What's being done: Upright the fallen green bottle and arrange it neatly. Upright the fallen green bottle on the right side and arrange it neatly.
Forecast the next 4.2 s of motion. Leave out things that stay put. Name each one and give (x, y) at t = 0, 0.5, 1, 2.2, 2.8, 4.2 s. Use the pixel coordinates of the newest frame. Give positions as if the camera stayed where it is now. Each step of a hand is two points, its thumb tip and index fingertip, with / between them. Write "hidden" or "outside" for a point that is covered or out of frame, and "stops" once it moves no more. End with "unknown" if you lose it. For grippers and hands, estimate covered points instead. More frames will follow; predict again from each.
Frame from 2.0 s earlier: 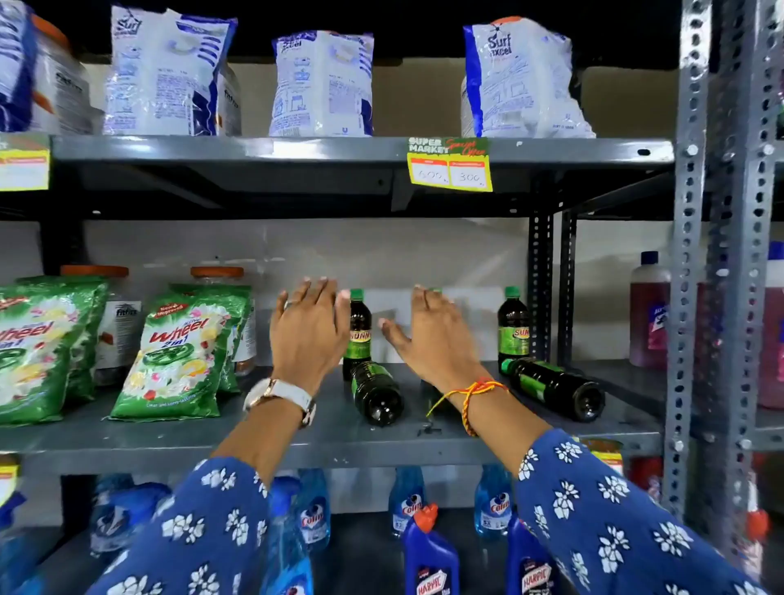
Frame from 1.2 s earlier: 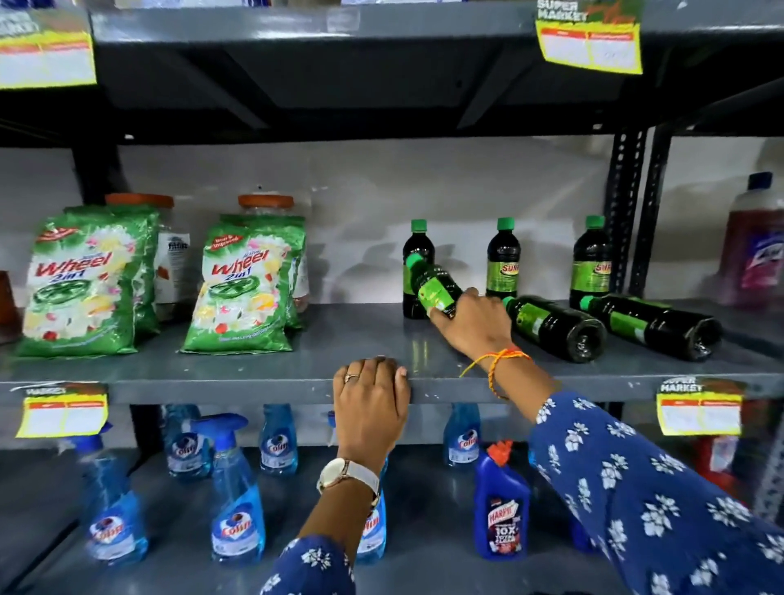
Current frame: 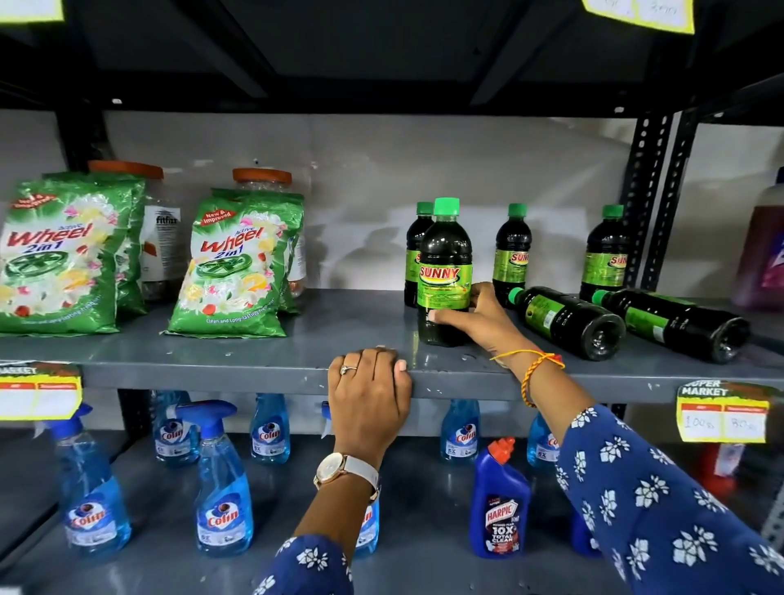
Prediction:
dark green Sunny bottle: (566, 321) (566, 321) (566, 321) (566, 321) (566, 275) (555, 278)
left hand: (393, 359)/(387, 361) (393, 359)/(387, 365) (393, 360)/(386, 371) (539, 365)/(526, 371) (538, 349)/(529, 373) (537, 350)/(530, 369)
right hand: (429, 314)/(458, 293) (432, 312)/(447, 293) (435, 329)/(443, 309) (570, 272)/(569, 271) (555, 288)/(578, 284) (545, 310)/(554, 294)

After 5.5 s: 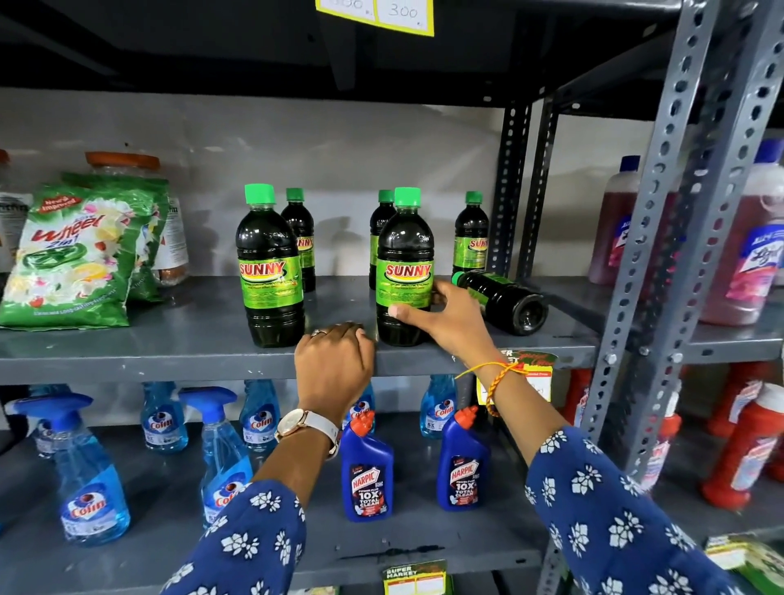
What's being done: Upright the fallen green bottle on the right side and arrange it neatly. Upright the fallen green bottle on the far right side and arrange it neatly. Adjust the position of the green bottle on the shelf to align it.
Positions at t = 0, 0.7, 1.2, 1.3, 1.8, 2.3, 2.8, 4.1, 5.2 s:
dark green Sunny bottle: (503, 302) (498, 301) (505, 260) (512, 262) (504, 261) (499, 261) (501, 262) (517, 272) (518, 273)
left hand: (356, 333)/(355, 353) (485, 316)/(466, 343) (482, 329)/(475, 348) (483, 327)/(477, 348) (480, 331)/(476, 343) (480, 335)/(474, 345) (482, 337)/(475, 348) (484, 334)/(474, 348) (307, 319)/(249, 311)
right hand: (390, 308)/(404, 289) (478, 294)/(486, 277) (499, 262)/(513, 245) (505, 265)/(517, 249) (489, 288)/(505, 267) (486, 286)/(504, 263) (491, 285)/(504, 271) (510, 299)/(521, 279) (379, 327)/(396, 297)

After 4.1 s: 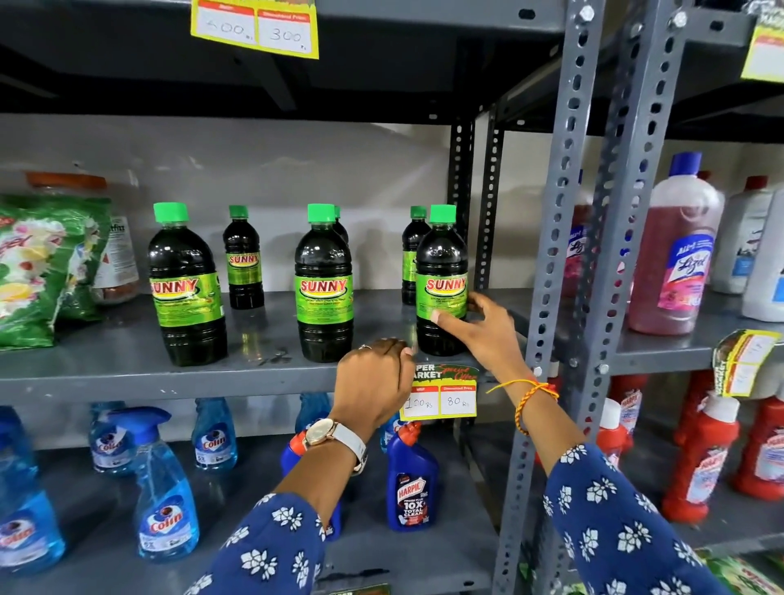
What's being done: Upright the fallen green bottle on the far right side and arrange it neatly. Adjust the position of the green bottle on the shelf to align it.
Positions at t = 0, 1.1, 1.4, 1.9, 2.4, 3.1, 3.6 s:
left hand: (405, 348)/(401, 363) (227, 336)/(172, 329) (228, 335)/(166, 331) (225, 333)/(166, 331) (284, 311)/(226, 272) (356, 335)/(300, 319) (355, 333)/(301, 319)
right hand: (433, 313)/(449, 292) (299, 343)/(321, 312) (297, 343)/(324, 313) (299, 344)/(322, 315) (427, 287)/(474, 266) (426, 342)/(434, 314) (423, 341)/(436, 313)

